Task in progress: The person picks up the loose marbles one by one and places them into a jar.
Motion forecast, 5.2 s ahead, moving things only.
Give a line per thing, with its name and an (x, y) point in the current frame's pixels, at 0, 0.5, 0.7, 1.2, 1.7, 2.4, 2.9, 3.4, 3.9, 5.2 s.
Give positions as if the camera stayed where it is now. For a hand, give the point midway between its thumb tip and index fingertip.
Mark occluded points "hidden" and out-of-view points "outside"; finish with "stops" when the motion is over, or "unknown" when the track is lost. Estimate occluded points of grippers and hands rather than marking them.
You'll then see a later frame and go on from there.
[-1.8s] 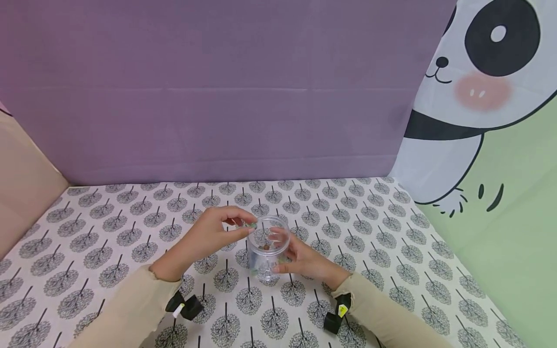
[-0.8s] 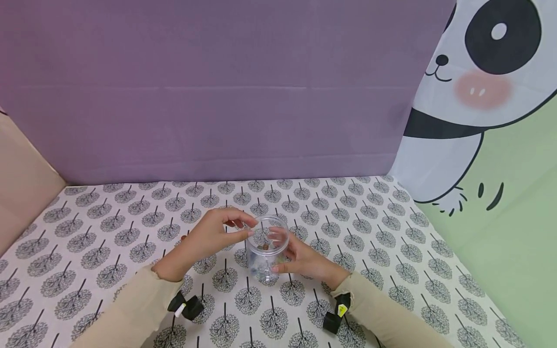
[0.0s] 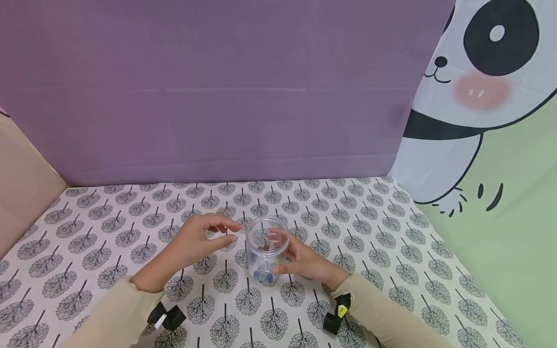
orange glass marble: hidden hidden hidden hidden hidden hidden hidden (187, 252) (188, 252) (201, 239)
left hand: (232, 232) (219, 235) (214, 235) (199, 234) (190, 236) (186, 242) (185, 245) (186, 248) (186, 250) (198, 238)

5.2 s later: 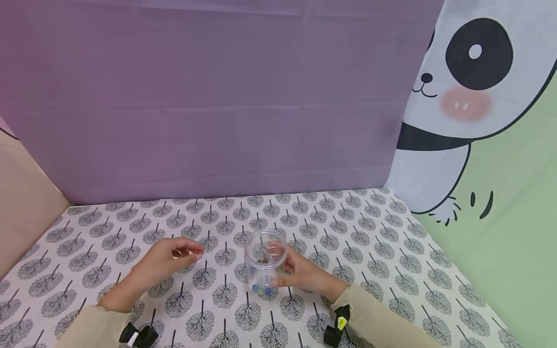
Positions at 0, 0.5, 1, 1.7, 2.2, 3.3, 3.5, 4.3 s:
orange glass marble: (201, 252) (220, 248) (231, 245) (242, 242) (246, 239) hidden hidden hidden
left hand: (198, 251) (214, 248) (225, 244) (235, 242) (239, 240) (243, 241) (238, 241) (214, 248)

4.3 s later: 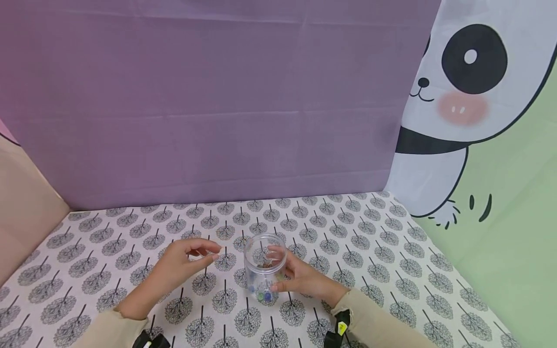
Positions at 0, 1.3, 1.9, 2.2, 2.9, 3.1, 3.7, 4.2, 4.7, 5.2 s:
left hand: (213, 252) (192, 250) (187, 251) (185, 251) (184, 256) (184, 258) (183, 260) (183, 261) (184, 258) (189, 253)

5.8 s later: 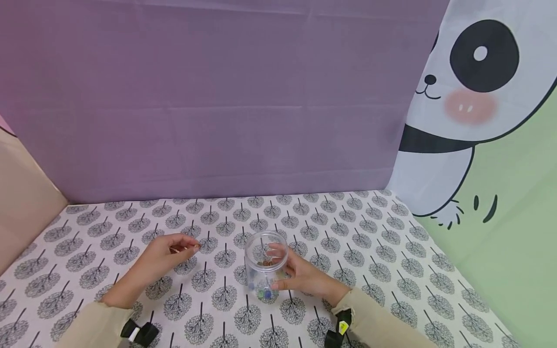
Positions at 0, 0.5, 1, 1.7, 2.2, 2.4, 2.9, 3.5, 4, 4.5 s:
reddish-brown glass marble: (198, 246) (206, 242) (214, 240) (226, 240) (233, 239) (237, 238) (247, 240) (251, 242) (253, 243) hidden
left hand: (193, 246) (201, 242) (209, 240) (221, 239) (227, 237) (231, 238) (243, 240) stops

